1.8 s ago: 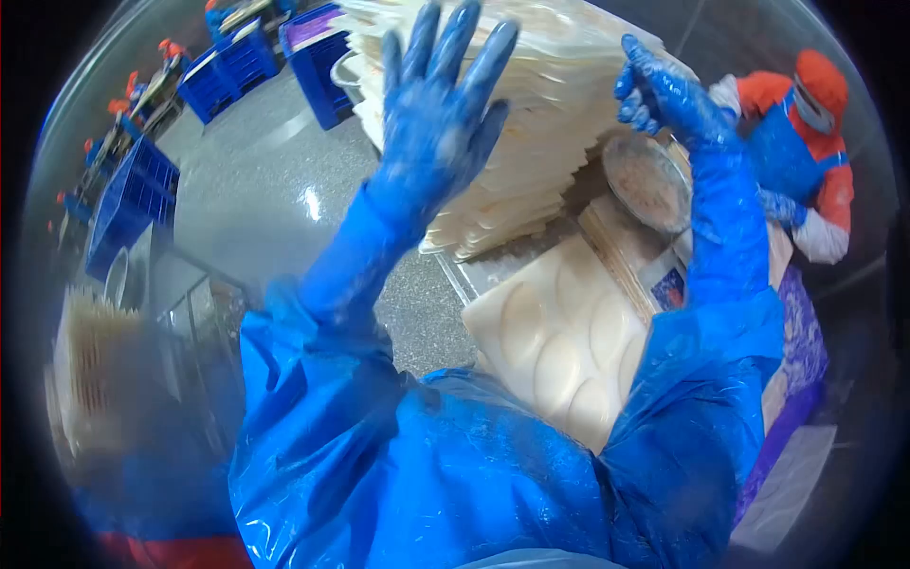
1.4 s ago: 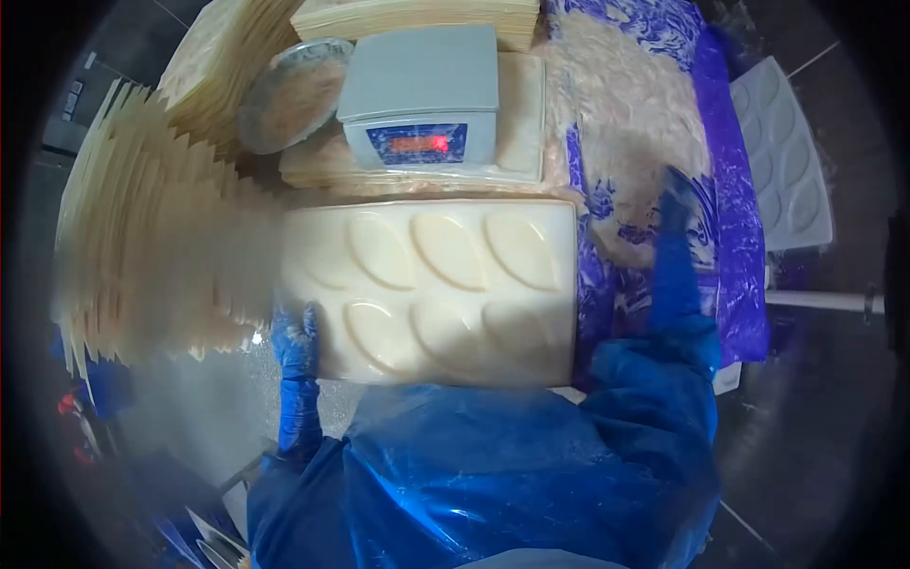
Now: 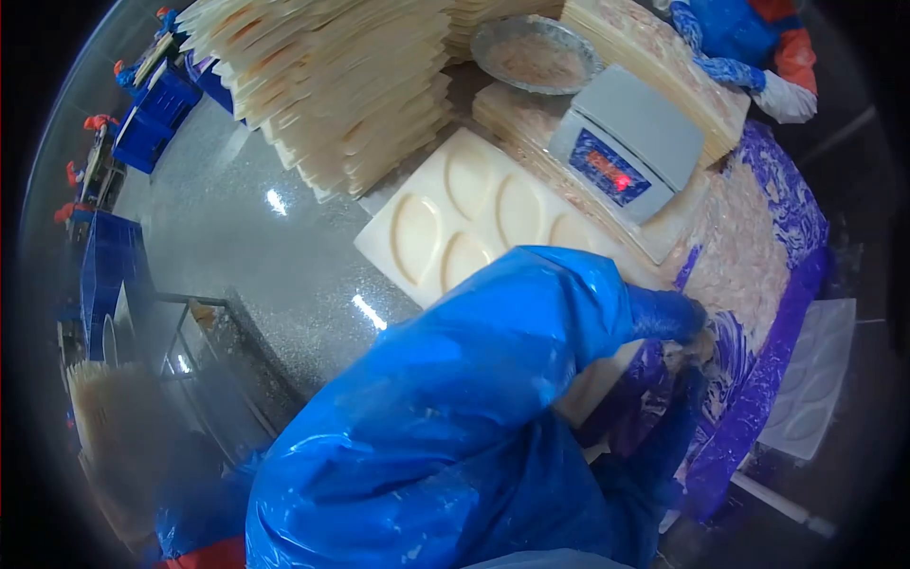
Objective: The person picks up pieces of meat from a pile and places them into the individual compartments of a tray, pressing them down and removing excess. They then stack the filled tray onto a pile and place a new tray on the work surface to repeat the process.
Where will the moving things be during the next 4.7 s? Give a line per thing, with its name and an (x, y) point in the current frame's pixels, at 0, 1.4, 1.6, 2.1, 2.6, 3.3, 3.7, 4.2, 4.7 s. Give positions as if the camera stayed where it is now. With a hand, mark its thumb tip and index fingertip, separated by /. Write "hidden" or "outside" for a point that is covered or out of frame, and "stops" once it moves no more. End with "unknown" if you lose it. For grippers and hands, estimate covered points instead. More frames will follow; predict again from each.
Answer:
pink raw meat piece: hidden hidden hidden hidden (442, 142) (457, 167) (462, 174) (466, 163) (466, 163)
left hand: (687, 341)/(697, 330) (489, 246)/(480, 239) (488, 247)/(482, 234) (464, 262)/(466, 256) (445, 208)/(459, 187) (451, 214)/(463, 197) (473, 162)/(482, 129) (533, 230)/(542, 198) (515, 234)/(521, 230)
right hand: (701, 336)/(698, 340) (514, 236)/(515, 225) (488, 248)/(483, 238) (467, 260)/(467, 251) (498, 159)/(491, 132) (480, 159)/(482, 145) (583, 191)/(580, 182) (569, 253)/(576, 243) (563, 268)/(572, 255)

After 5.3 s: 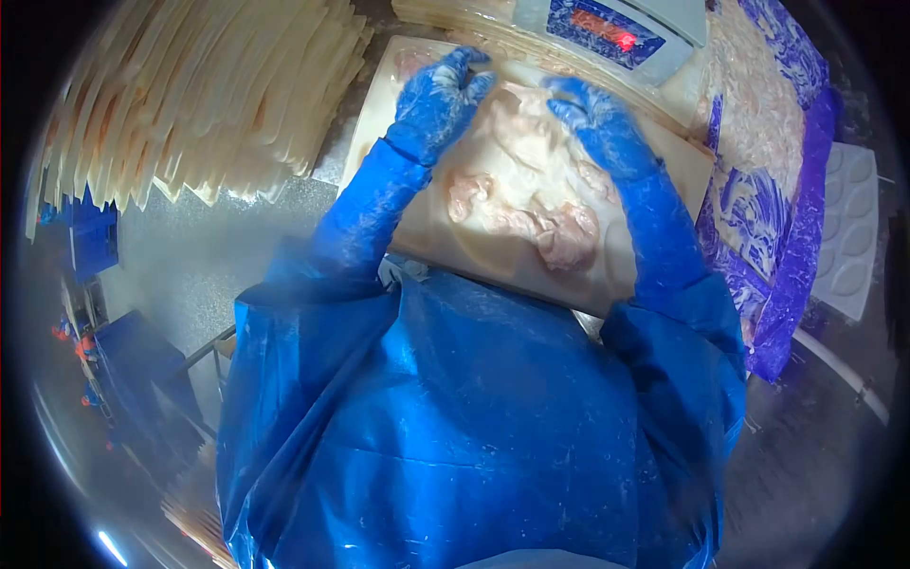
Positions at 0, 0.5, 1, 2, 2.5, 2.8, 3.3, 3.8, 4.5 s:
pink raw meat piece: (567, 236) (567, 236) (567, 236) (567, 236) (567, 236) (567, 236) (567, 236) (567, 236) (580, 251)
left hand: (492, 86)/(497, 77) (511, 155)/(531, 118) (504, 110)/(523, 74) (459, 133)/(466, 94) (516, 157)/(523, 147) (521, 137)/(522, 107) (551, 111)/(534, 54) (563, 147)/(559, 92) (573, 241)/(572, 218)
right hand: (557, 104)/(556, 97) (527, 77)/(506, 64) (512, 188)/(508, 146) (551, 157)/(544, 134) (531, 171)/(535, 163) (611, 207)/(614, 203) (668, 269)/(669, 258) (737, 223)/(750, 197) (588, 261)/(602, 224)

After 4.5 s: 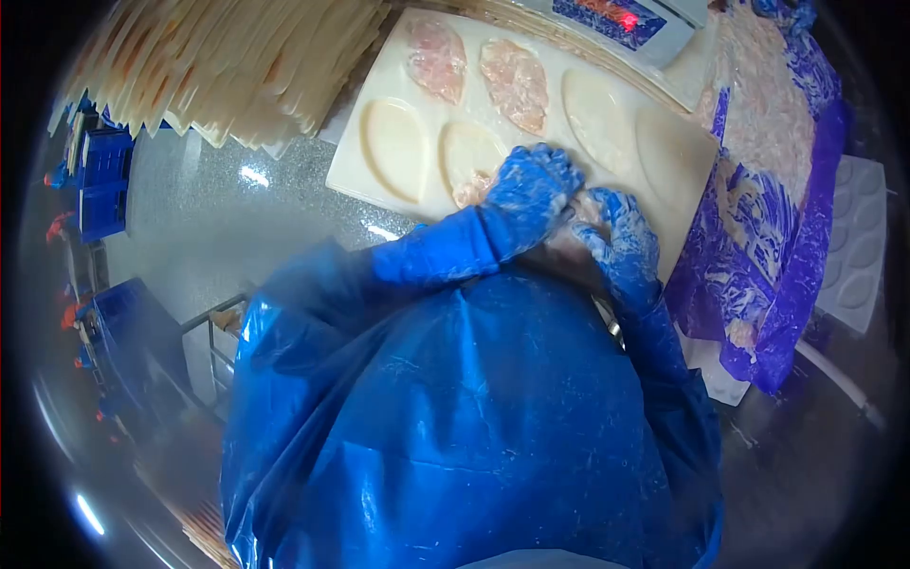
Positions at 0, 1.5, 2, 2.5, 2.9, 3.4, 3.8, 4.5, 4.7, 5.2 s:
pink raw meat piece: (576, 222) (597, 109) (571, 92) (595, 115) stops
pale pink raw meat piece: (510, 187) (510, 187) (510, 187) (510, 187) (522, 205) (594, 227) (581, 230) (658, 148) (673, 162) (661, 142)
left hand: (569, 209)/(569, 186) (550, 99)/(582, 89) (459, 84)/(469, 44) (467, 166)/(472, 137) (483, 173)/(492, 159) (557, 194)/(568, 167) (570, 236)/(571, 216) (635, 160)/(658, 141) (665, 172)/(687, 133) (611, 88)/(611, 59)
right hand: (584, 230)/(599, 192) (605, 169)/(602, 134) (549, 127)/(567, 73) (486, 106)/(493, 60) (546, 203)/(549, 195) (639, 217)/(647, 200) (596, 237)/(599, 220) (679, 188)/(689, 150) (640, 231)/(662, 187) (639, 198)/(663, 151)

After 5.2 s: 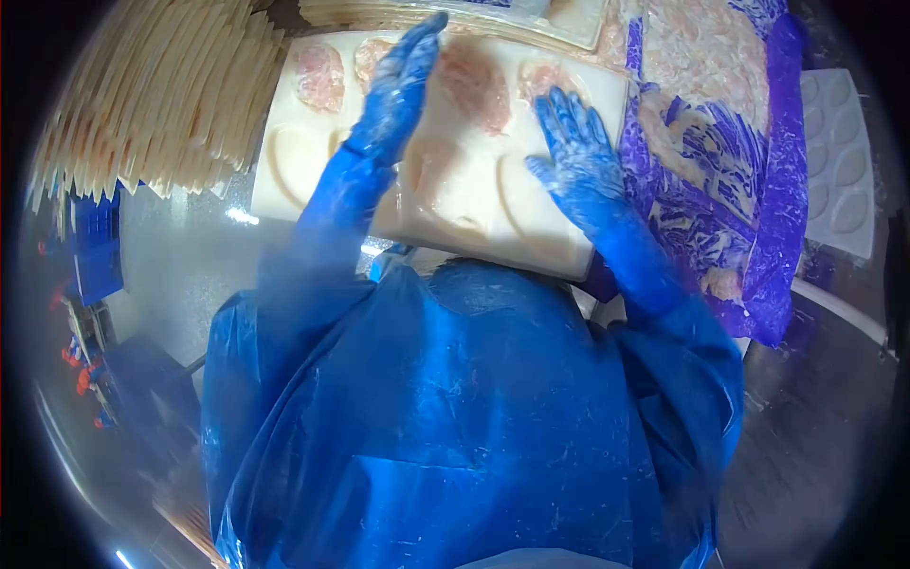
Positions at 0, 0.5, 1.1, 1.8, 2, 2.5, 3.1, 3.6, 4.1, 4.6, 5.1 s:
pale pink raw meat piece: (546, 85) (555, 104) (555, 104) (544, 83) (566, 111) stops
pink raw meat piece: hidden hidden hidden hidden hidden (684, 139) (641, 155) (560, 196) (550, 205) (542, 188) (547, 212)
left hand: (444, 46)/(448, 19) (435, 184)/(437, 170) (568, 198)/(569, 190) (588, 155)/(606, 104) (616, 159)/(621, 98) unknown
right hand: (536, 151)/(547, 93) (568, 135)/(581, 94) (598, 206)/(598, 201) (688, 186)/(692, 178) (700, 190)/(704, 183) (684, 130)/(691, 115) (664, 154)/(650, 134) (609, 207)/(610, 194) (560, 251)/(564, 235) (542, 277)/(537, 240) (548, 254)/(569, 209)

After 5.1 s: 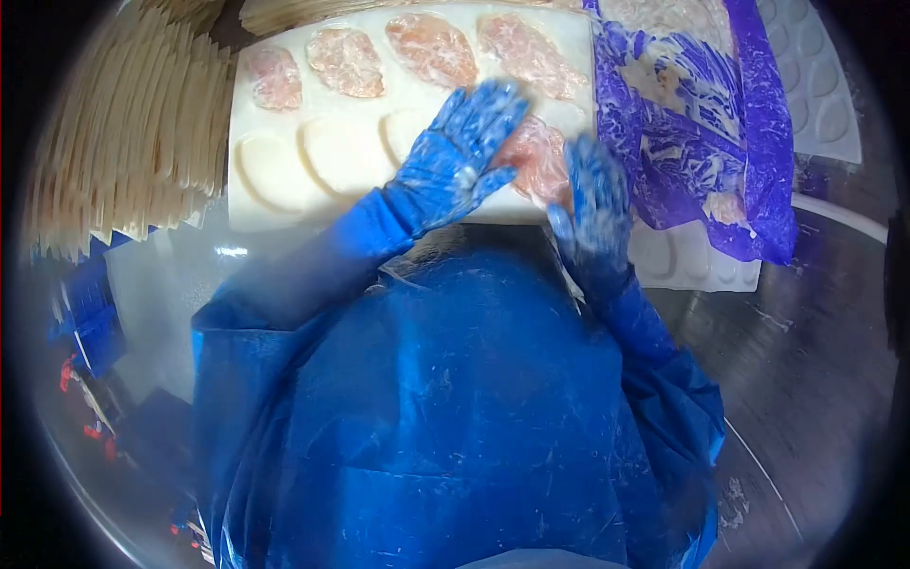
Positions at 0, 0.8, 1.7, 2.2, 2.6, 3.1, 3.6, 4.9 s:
pale pink raw meat piece: hidden outside (668, 28) (439, 145) (395, 149) (408, 145) (263, 221) (263, 221)
pale pink raw meat piece: hidden hidden hidden hidden hidden hidden (651, 38) (353, 147)
left hand: (516, 172)/(527, 110) (560, 80)/(559, 24) (550, 74)/(553, 23) (434, 82)/(450, 65) (401, 150)/(406, 118) (426, 137)/(418, 81) (502, 197)/(510, 126) (298, 153)/(291, 139)
right hand: (548, 201)/(559, 150) (610, 18)/(616, 4) (649, 55)/(650, 41) (534, 110)/(515, 95) (448, 227)/(432, 173) (471, 222)/(452, 169) (640, 33)/(643, 23) (382, 119)/(391, 98)

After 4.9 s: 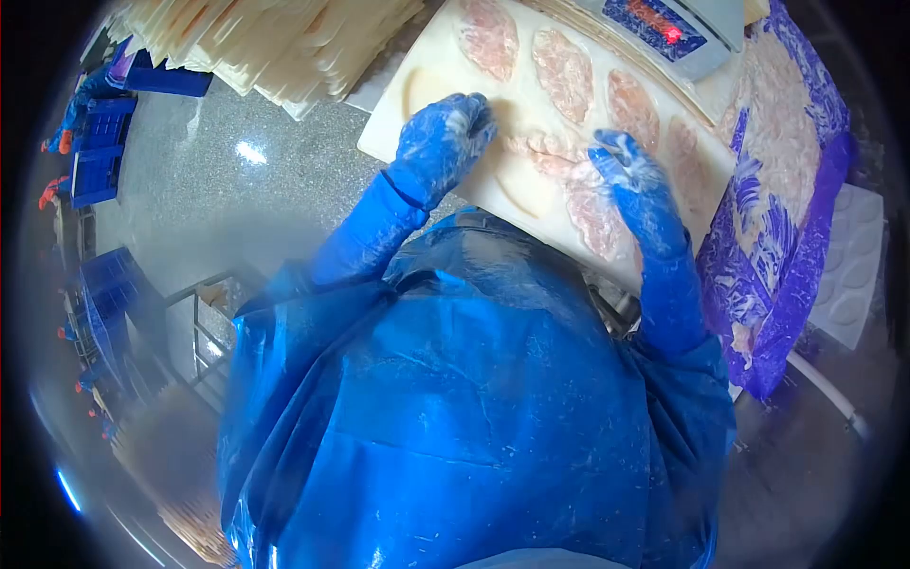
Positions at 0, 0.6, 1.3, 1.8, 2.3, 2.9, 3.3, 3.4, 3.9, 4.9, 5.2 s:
pale pink raw meat piece: (547, 156) (552, 155) (521, 143) (528, 182) (519, 165) (512, 154) (530, 172) (513, 132) (517, 144) (535, 155) (518, 151)
small raw meat scrap: hidden hidden (481, 110) (451, 128) stops
left hand: (497, 126)/(494, 108) (522, 127)/(522, 124) (471, 133)/(496, 107) (499, 198)/(511, 173) (479, 164)/(510, 142) (480, 142)/(513, 119) (532, 182)/(551, 128) (533, 188)/(558, 143) (516, 235)/(541, 173) (530, 195)/(513, 129) (523, 233)/(518, 176)
right hand: (589, 153)/(594, 137) (573, 161)/(566, 142) (557, 138)/(558, 131) (510, 143)/(511, 122) (556, 174)/(555, 161) (505, 242)/(506, 195) (530, 243)/(541, 198) (533, 249)/(539, 206) (625, 269)/(623, 246) (637, 231)/(629, 219) (543, 167)/(543, 157)

